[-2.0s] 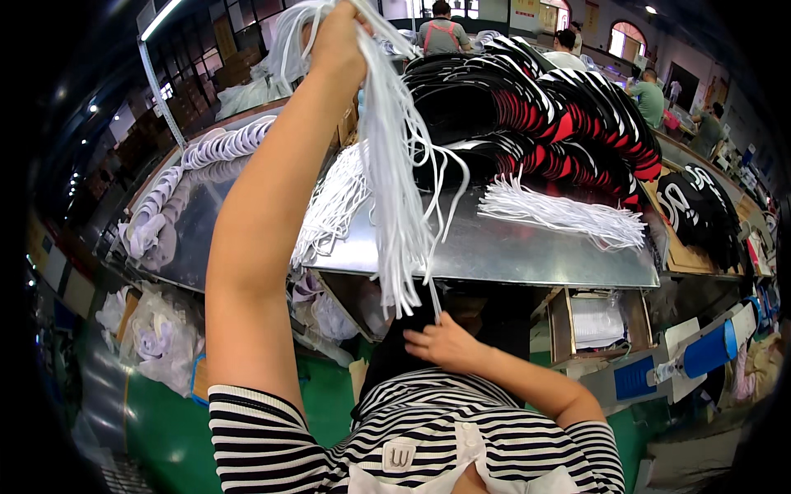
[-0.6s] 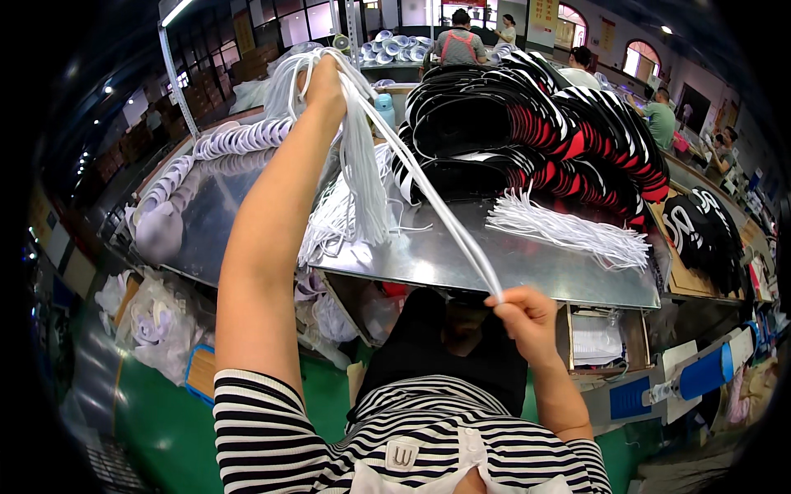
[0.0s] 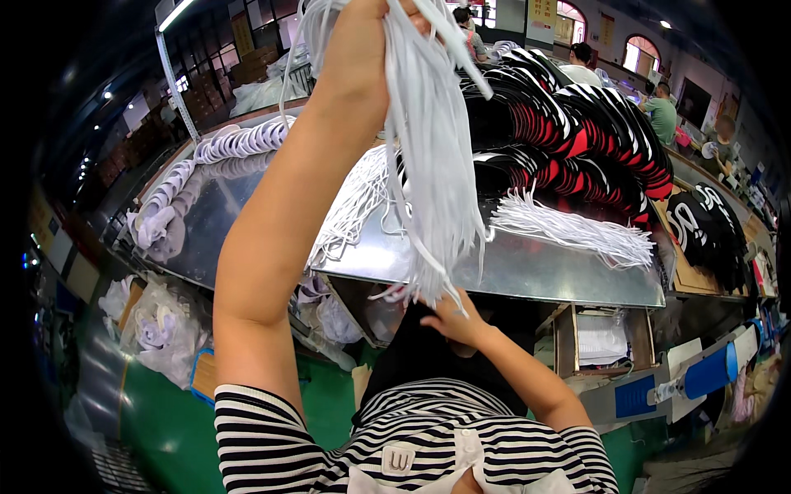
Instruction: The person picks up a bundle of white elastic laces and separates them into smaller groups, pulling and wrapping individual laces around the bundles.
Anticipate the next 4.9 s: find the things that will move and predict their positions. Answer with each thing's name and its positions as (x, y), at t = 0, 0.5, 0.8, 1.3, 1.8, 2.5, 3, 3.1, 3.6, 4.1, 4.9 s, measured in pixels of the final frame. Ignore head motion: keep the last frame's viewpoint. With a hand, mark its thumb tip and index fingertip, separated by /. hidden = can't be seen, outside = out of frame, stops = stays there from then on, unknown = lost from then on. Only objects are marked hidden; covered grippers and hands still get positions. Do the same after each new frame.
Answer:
bundle of white elastic laces: (426, 117) (398, 201) (435, 207) (451, 268) (461, 275) (453, 272) (458, 269) (456, 273) (447, 262) (456, 245) (470, 270)
left hand: outside (395, 101)/(405, 117) (445, 244)/(450, 230) (453, 269)/(456, 244) (443, 268)/(446, 255) (450, 249)/(450, 243) (447, 252)/(447, 245) (447, 256)/(444, 250) (450, 245)/(442, 238) (459, 244)/(459, 232) (467, 254)/(464, 258)
right hand: (423, 322)/(418, 291) (424, 355)/(418, 353) (486, 323)/(480, 322) (508, 251)/(475, 254) (495, 271)/(481, 256) (464, 302)/(446, 302) (457, 321)/(451, 324) (446, 320)/(441, 328) (465, 315)/(448, 312) (465, 299)/(455, 290) (503, 268)/(502, 264)

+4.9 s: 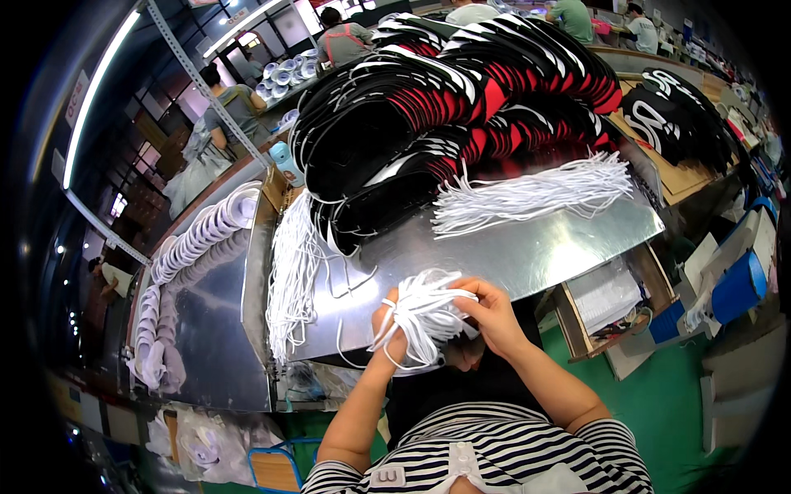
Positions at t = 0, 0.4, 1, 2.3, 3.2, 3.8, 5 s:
bundle of white elastic laces: (424, 315) (409, 311) (422, 330) (416, 331) (406, 319) (419, 337) (408, 324)
left hand: (414, 296)/(415, 297) (390, 293)/(393, 287) (419, 325)/(410, 317) (412, 324)/(405, 315) (377, 293)/(390, 294) (416, 326)/(414, 309) (397, 314)/(405, 303)
right hand: (456, 300)/(453, 296) (420, 408)/(407, 408) (469, 305)/(466, 301) (466, 313)/(461, 309) (451, 436)/(453, 439) (466, 308)/(454, 299) (427, 381)/(426, 393)

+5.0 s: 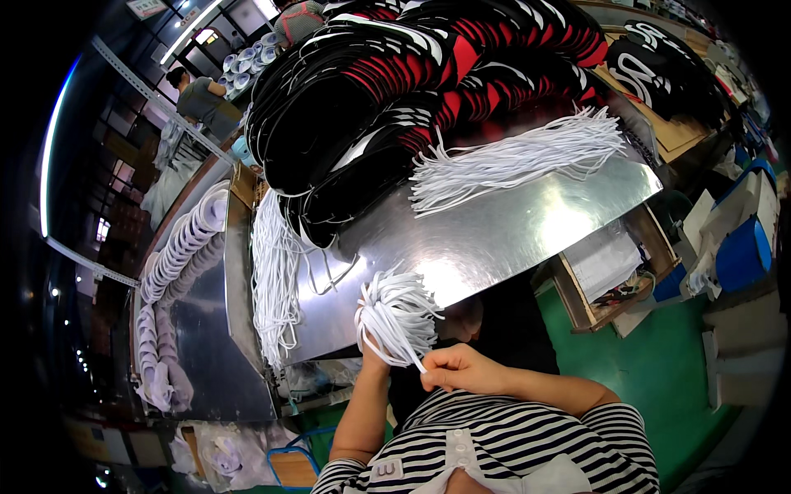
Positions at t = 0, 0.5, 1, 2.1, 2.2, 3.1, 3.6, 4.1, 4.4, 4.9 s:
bundle of white elastic laces: (398, 316) (390, 323) (391, 331) (393, 337) (390, 338) (402, 334) (403, 342) (402, 343) (407, 347) (396, 345)
left hand: (386, 304)/(394, 290) (374, 304)/(388, 288) (387, 312)/(397, 299) (389, 317)/(396, 305) (379, 318)/(389, 308) (373, 314)/(395, 300) (397, 324)/(405, 314) (406, 326)/(407, 315) (397, 328)/(401, 316) (411, 331)/(403, 312)
right hand: (424, 379)/(426, 390) (429, 384)/(420, 381) (463, 285)/(450, 274) (451, 281)/(441, 280) (449, 283)/(437, 276) (451, 285)/(449, 295) (441, 292)/(435, 291) (459, 279)/(451, 289) (458, 284)/(445, 289) (433, 327)/(423, 317)

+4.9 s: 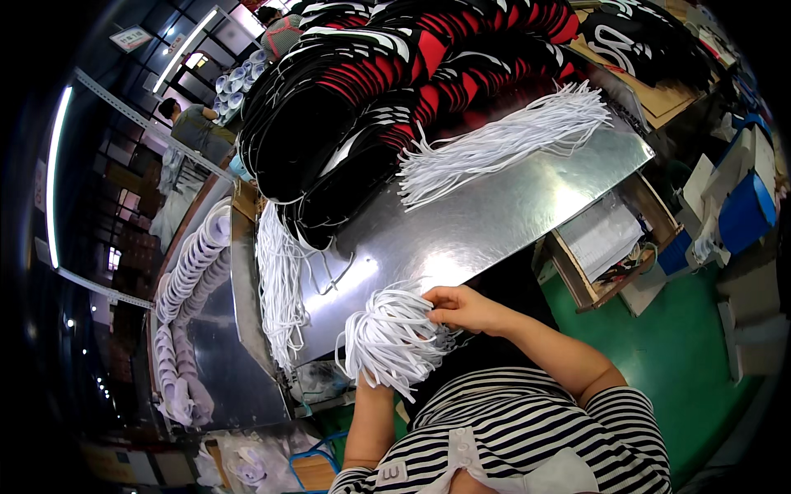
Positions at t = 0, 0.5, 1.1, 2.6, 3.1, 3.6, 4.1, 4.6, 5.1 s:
bundle of white elastic laces: (394, 337) (391, 338) (396, 331) (397, 305) (410, 304) (414, 298) (409, 290) stops
left hand: (409, 323)/(400, 305) (407, 320)/(402, 303) (411, 317)/(409, 307) (403, 285)/(412, 277) (400, 282)/(420, 275) (401, 278)/(418, 271) (399, 265)/(413, 260) (389, 270)/(401, 263) (422, 283)/(418, 276)
right hand: (427, 316)/(418, 307) (459, 270)/(446, 265) (448, 292)/(439, 299) (426, 333)/(411, 311) (423, 322)/(421, 316) (434, 339)/(430, 332) (438, 354)/(447, 360) (451, 300)/(449, 289) (467, 278)/(468, 275)

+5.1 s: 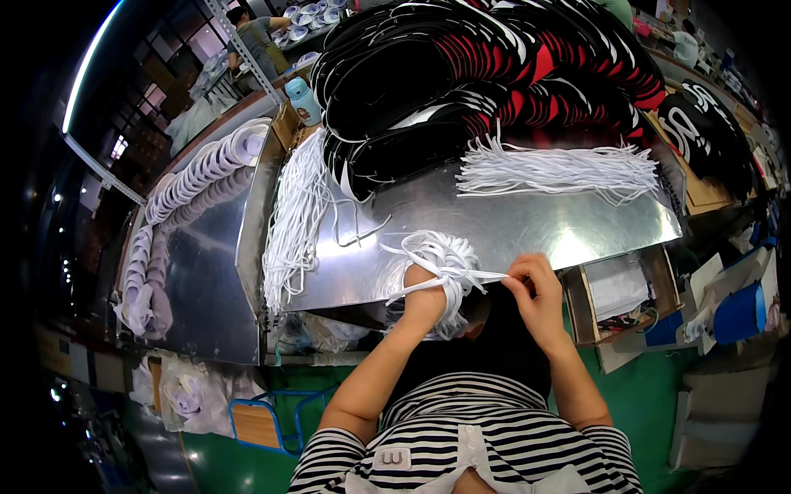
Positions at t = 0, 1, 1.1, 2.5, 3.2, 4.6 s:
bundle of white elastic laces: (442, 269) (450, 272) (450, 272) (456, 260) (454, 267) (453, 283)
right hand: (508, 278)/(512, 276) (532, 286)/(530, 288) (531, 288)/(529, 290) (457, 322)/(464, 307) (492, 347)/(489, 344) (483, 304)/(485, 282)

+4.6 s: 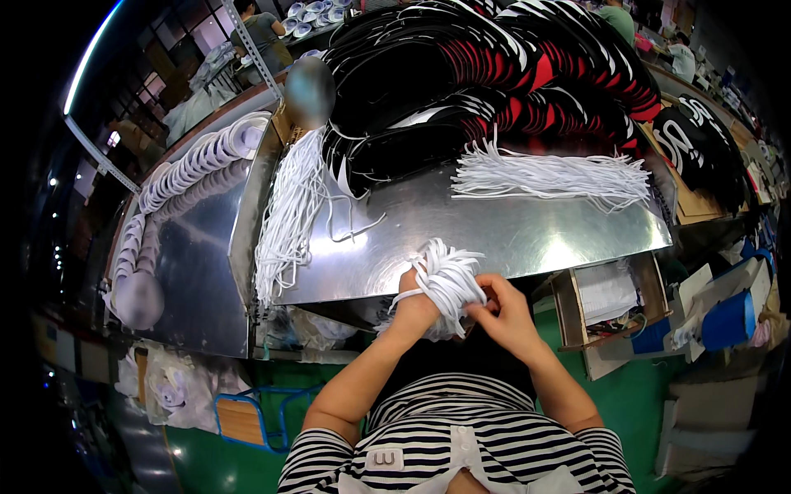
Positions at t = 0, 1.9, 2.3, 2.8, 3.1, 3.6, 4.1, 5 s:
bundle of white elastic laces: (445, 282) (424, 276) (424, 281) (421, 277) (425, 280) (421, 277) (420, 276) (431, 279)
left hand: (452, 276)/(451, 261) (419, 249)/(433, 247) (420, 258)/(434, 257) (416, 256)/(432, 254) (418, 258)/(432, 257) (414, 249)/(429, 245) (404, 256)/(423, 252) (399, 263)/(422, 257)
right hand: (474, 303)/(477, 281) (458, 311)/(459, 299) (453, 292)/(450, 286) (436, 309)/(438, 288) (443, 299)/(442, 297) (459, 304)/(464, 292) (440, 324)/(433, 324) (405, 350)/(397, 341)

